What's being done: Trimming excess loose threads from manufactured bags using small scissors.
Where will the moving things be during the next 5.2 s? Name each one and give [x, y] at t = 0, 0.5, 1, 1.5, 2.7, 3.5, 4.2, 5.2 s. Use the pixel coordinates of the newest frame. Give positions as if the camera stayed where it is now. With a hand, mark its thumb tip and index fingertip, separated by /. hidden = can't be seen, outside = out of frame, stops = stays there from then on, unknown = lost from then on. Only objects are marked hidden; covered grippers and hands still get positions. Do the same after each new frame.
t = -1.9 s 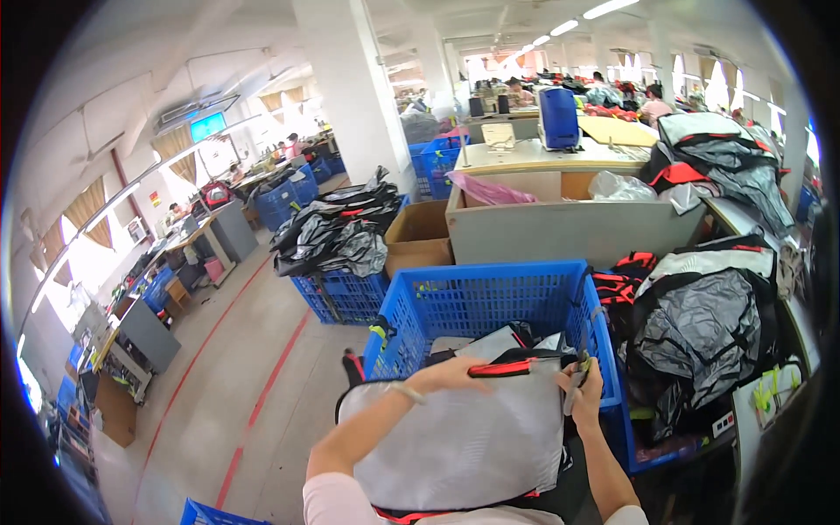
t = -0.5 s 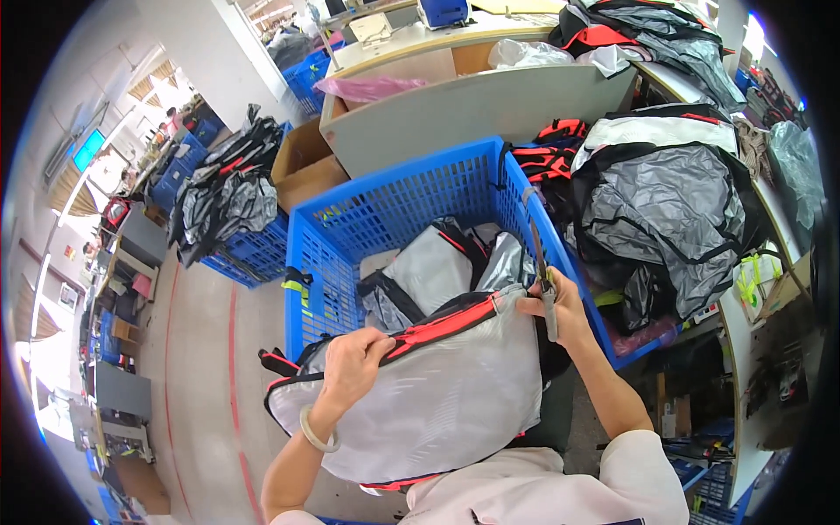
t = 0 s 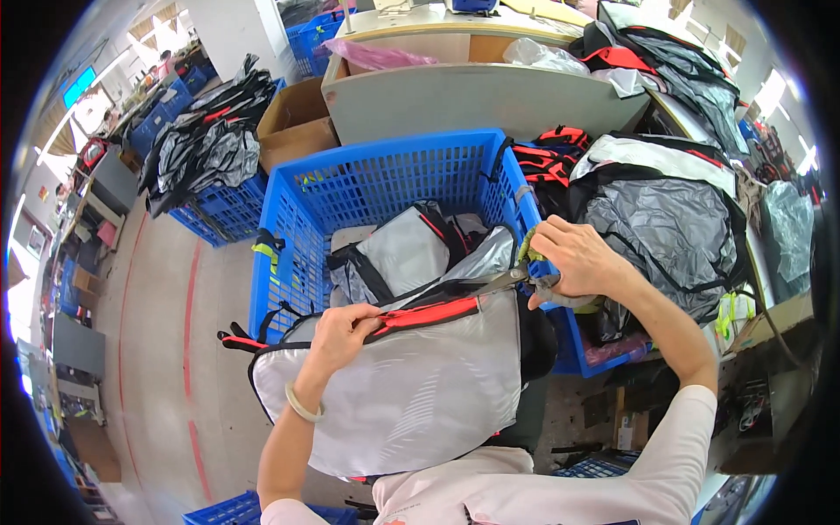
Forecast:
scissors with yellow-green wrapped handles: [520, 276] [513, 275] [510, 274] [484, 281] [417, 291] [410, 325] [333, 309] [283, 304]
white and black bag with red trim: [400, 387] [395, 385] [392, 382] [409, 368] [381, 393] [399, 369] [367, 414] [349, 405]
left hand: [378, 322]/[378, 316] [380, 323]/[380, 318] [381, 323]/[379, 320] [375, 323]/[373, 320] [359, 332]/[360, 332] [304, 365]/[311, 364] [321, 359]/[302, 360] [278, 340]/[282, 340]
right hand: [532, 303]/[546, 249] [536, 302]/[541, 252] [532, 305]/[538, 259] [497, 314]/[517, 278] [451, 324]/[453, 269] [443, 340]/[440, 314] [350, 352]/[353, 313] [299, 328]/[293, 300]

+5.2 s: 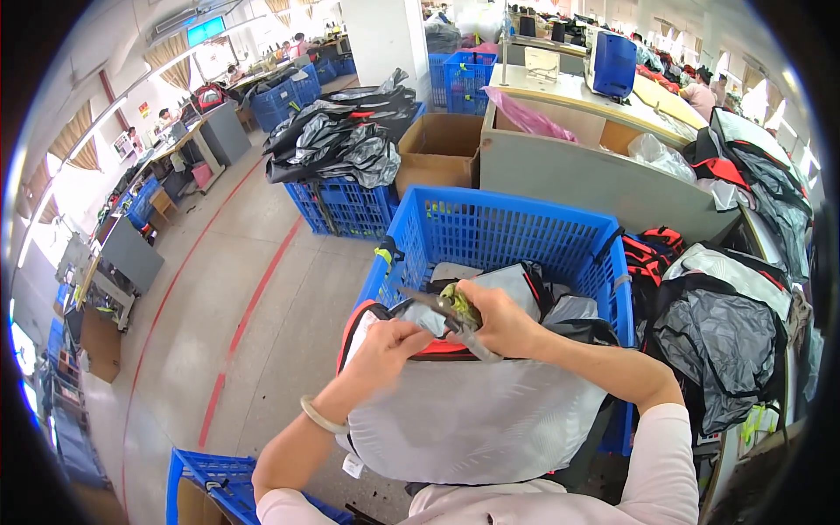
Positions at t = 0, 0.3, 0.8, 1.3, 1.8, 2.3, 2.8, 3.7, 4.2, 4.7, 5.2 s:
scissors with yellow-green wrapped handles: [449, 312] [457, 296] [468, 300] [512, 319] [505, 327] [499, 322] [493, 326] [482, 335] [477, 337] [492, 310] [458, 321]
left hand: [422, 341]/[421, 342] [429, 342]/[430, 345] [435, 332]/[442, 336] [432, 334]/[439, 337] [425, 354]/[439, 344] [427, 354]/[431, 307] [428, 359]/[421, 302] [425, 362]/[416, 310] [423, 365]/[413, 310] [423, 366]/[409, 307] [430, 350]/[429, 344]
right hand: [456, 337]/[460, 312] [454, 330]/[462, 309] [465, 328]/[478, 300] [523, 356]/[534, 312] [520, 359]/[532, 318] [513, 353]/[527, 315] [510, 349]/[520, 312] [495, 366]/[510, 329] [487, 371]/[507, 333] [482, 344]/[496, 321] [459, 339]/[457, 315]

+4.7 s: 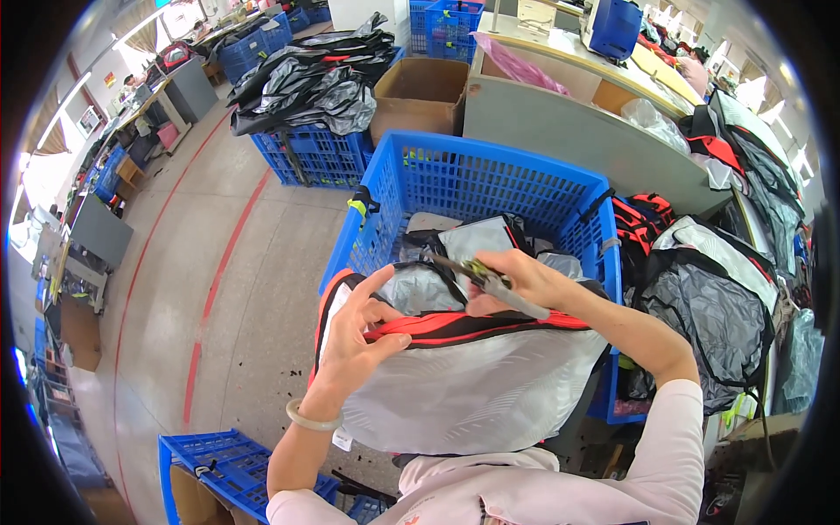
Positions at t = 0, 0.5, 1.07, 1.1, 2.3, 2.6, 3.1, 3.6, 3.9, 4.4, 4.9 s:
scissors with yellow-green wrapped handles: [483, 277] [445, 291] [480, 286] [479, 287] [571, 404] [563, 351] [670, 391] [631, 370] [653, 354] [630, 360] [627, 361]
white and black bag with red trim: [459, 381] [458, 381] [456, 374] [455, 374] [475, 352] [451, 335] [521, 418] [514, 364] [513, 353] [503, 358] [505, 357]
left hand: [406, 343]/[389, 274] [414, 322]/[412, 315] [414, 334]/[388, 287] [414, 335]/[387, 286] [413, 323]/[411, 318] [433, 419]/[423, 419] [423, 431]/[422, 426] [465, 363]/[458, 357] [476, 350]/[467, 351] [485, 353]/[479, 353] [487, 350]/[481, 349]
right hand: [473, 317]/[487, 289] [446, 310]/[444, 283] [502, 324]/[496, 271] [502, 325]/[495, 273] [551, 414]/[571, 406] [536, 371]/[558, 362] [603, 423]/[644, 387] [590, 391]/[616, 370] [621, 380]/[663, 346] [639, 391]/[658, 342] [636, 391]/[659, 348]

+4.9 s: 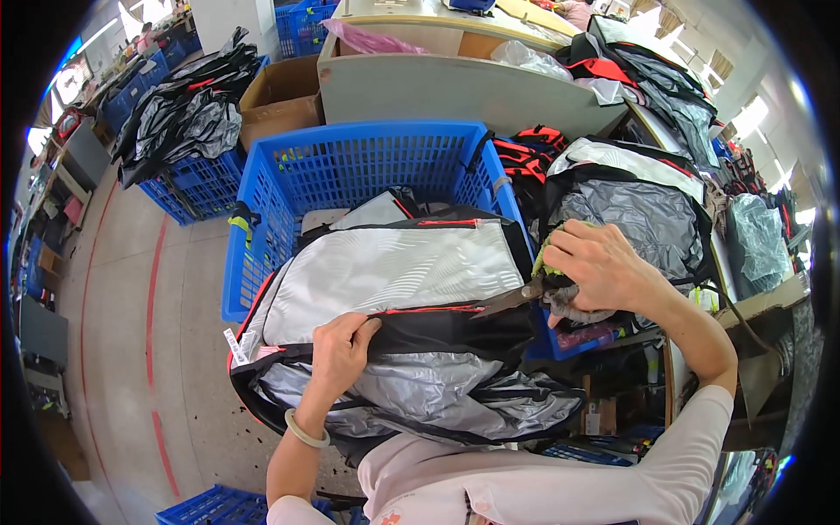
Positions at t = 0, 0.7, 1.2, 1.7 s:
scissors with yellow-green wrapped handles: [532, 291] [512, 296] [505, 286] [475, 293]
white and black bag with red trim: [396, 325] [406, 315] [476, 339] [453, 343]
left hand: [375, 324]/[369, 325] [372, 323]/[365, 325] [379, 304]/[364, 305] [359, 297]/[344, 297]
right hand: [556, 320]/[564, 266] [528, 330]/[539, 275] [493, 317]/[518, 300] [463, 321]/[491, 308]

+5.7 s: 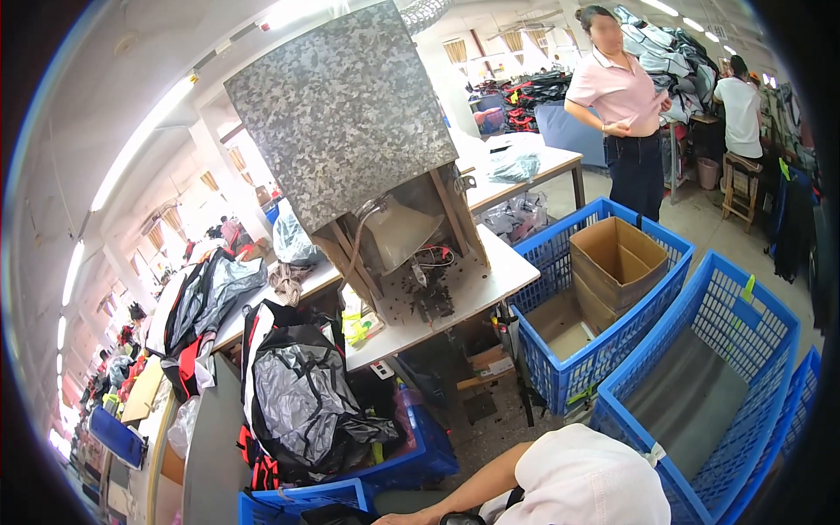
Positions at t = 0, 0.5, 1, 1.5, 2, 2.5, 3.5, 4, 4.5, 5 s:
scissors with yellow-green wrapped handles: hidden outside [297, 503] [376, 416] [358, 438] [376, 487] [383, 488] [392, 478] [392, 462] outside
white and black bag with red trim: hidden hidden hidden [388, 517] outside outside outside outside outside outside
right hand: outside outside/[358, 519] [310, 523]/[284, 499] [376, 444]/[362, 415] [379, 461]/[355, 431] [402, 491]/[374, 467] [408, 490]/[388, 467] [414, 488]/[397, 462] [415, 472]/[400, 449] outside

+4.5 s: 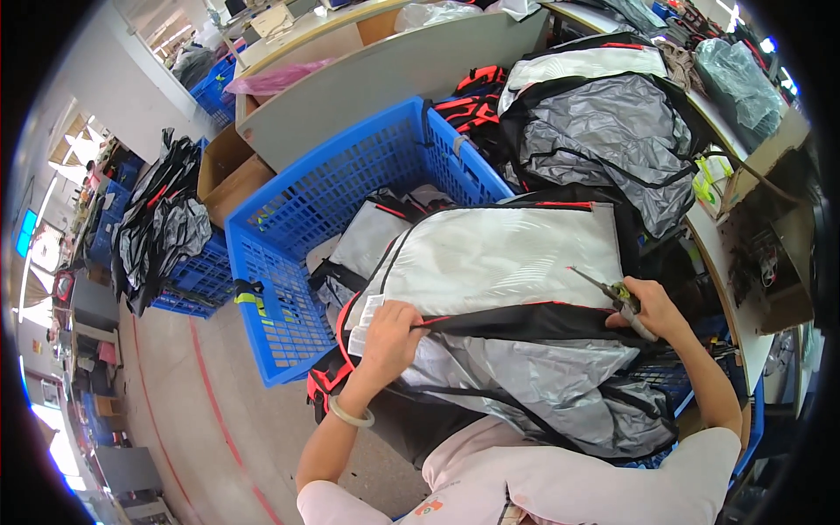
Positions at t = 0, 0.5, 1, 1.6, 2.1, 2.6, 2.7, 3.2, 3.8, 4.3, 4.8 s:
scissors with yellow-green wrapped handles: [614, 294] [482, 316] [517, 281] [538, 320] [540, 313] [512, 321] [515, 322] [506, 322] [648, 266] [624, 295] [629, 290]
white and black bag with red trim: [499, 312] [534, 315] [500, 322] [496, 321] [494, 320] [487, 322] [490, 320] [498, 315] [543, 304] [556, 278] [556, 283]
left hand: [427, 334]/[419, 325] [488, 343]/[471, 337] [462, 343]/[445, 345] [459, 344]/[440, 348] [461, 347]/[441, 334] [458, 349]/[413, 307] [457, 348]/[408, 305] [455, 348]/[400, 302] [433, 356]/[417, 319] [445, 307]/[460, 289] [467, 303]/[484, 280]
right hand: [611, 328]/[633, 301] [500, 342]/[512, 305] [524, 323]/[530, 277] [550, 364]/[565, 309] [548, 359]/[571, 311] [529, 364]/[545, 310] [529, 363]/[547, 312] [521, 365]/[533, 311] [618, 299]/[649, 286] [621, 320]/[631, 310] [615, 314]/[629, 303]

